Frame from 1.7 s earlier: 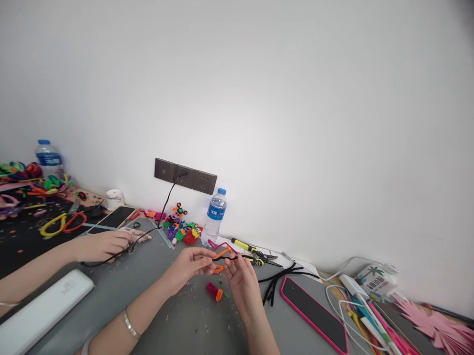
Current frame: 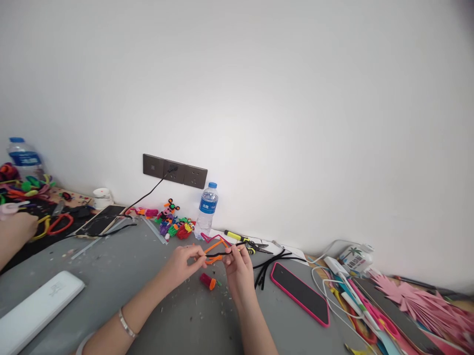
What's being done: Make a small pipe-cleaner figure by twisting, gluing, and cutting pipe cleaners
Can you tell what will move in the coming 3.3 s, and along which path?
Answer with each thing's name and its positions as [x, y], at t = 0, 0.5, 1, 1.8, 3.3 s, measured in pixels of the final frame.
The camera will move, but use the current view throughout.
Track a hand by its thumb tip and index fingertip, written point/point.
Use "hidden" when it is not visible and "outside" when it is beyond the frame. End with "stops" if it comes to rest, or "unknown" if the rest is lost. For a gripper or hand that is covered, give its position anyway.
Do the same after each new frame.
black pipe cleaner: [223, 253] [214, 257] [216, 261] [221, 260] [223, 260]
left hand: [206, 258]/[206, 266] [209, 262]/[211, 264] [209, 266]/[211, 269] [211, 261]/[209, 262] [201, 248]/[199, 256]
right hand: [234, 246]/[237, 252] [226, 248]/[227, 254] [226, 248]/[227, 256] [238, 245]/[239, 252] [211, 255]/[213, 266]

